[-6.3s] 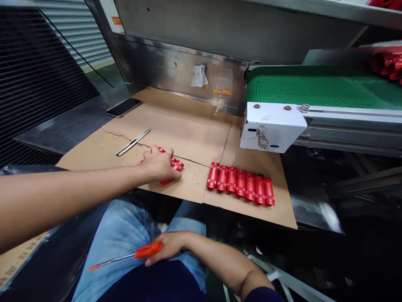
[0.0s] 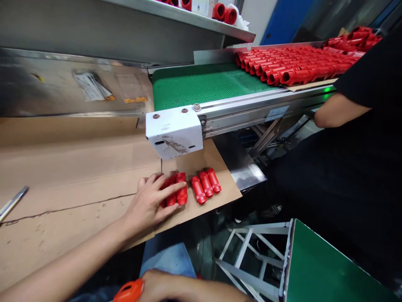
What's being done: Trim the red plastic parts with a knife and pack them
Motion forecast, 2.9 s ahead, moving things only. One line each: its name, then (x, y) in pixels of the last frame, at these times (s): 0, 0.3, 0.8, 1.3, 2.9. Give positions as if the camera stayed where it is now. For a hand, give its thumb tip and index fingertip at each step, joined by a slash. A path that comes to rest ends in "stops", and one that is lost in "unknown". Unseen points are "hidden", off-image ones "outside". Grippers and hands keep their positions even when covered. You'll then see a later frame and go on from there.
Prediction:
orange air blow gun: hidden (127, 295) (123, 299) (125, 300) outside
bunch of four red plastic parts: (171, 190) (143, 195) (111, 219) (104, 219) (24, 251)
second bunch of four red plastic parts: (171, 190) (142, 195) (106, 220) (99, 221) (24, 251)
left hand: (179, 200)/(185, 185) (149, 205)/(158, 187) (117, 234)/(133, 208) (95, 244)/(102, 198) (52, 247)/(53, 212)

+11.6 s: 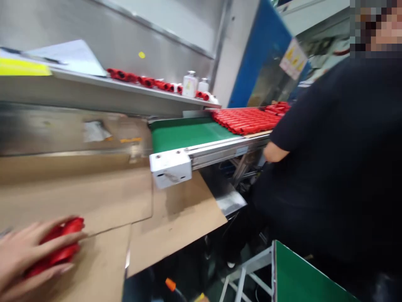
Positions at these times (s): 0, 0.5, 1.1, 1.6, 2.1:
bunch of three red plastic parts: (58, 246) outside outside hidden hidden
left hand: (80, 247)/(93, 227) (16, 269)/outside outside/(11, 272) unknown

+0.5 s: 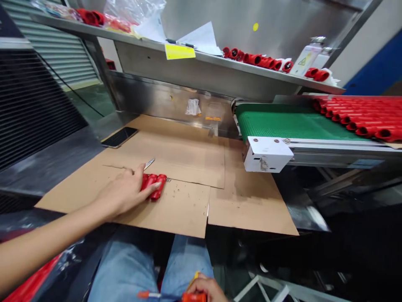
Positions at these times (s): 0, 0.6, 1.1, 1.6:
orange air blow gun: (190, 297) outside outside (125, 279)
bunch of three red plastic parts: (153, 185) (153, 189) (22, 295) outside
left hand: (160, 182)/(149, 163) (154, 202)/(160, 183) outside/(45, 263) outside
right hand: outside outside outside (108, 295)/(132, 298)

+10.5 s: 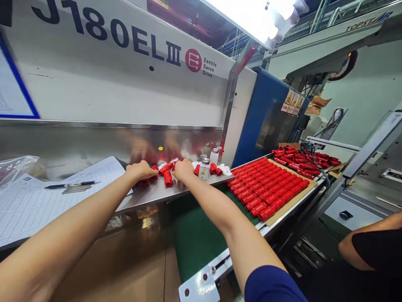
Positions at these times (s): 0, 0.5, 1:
red plastic tube part: (153, 171) (157, 171) (157, 164)

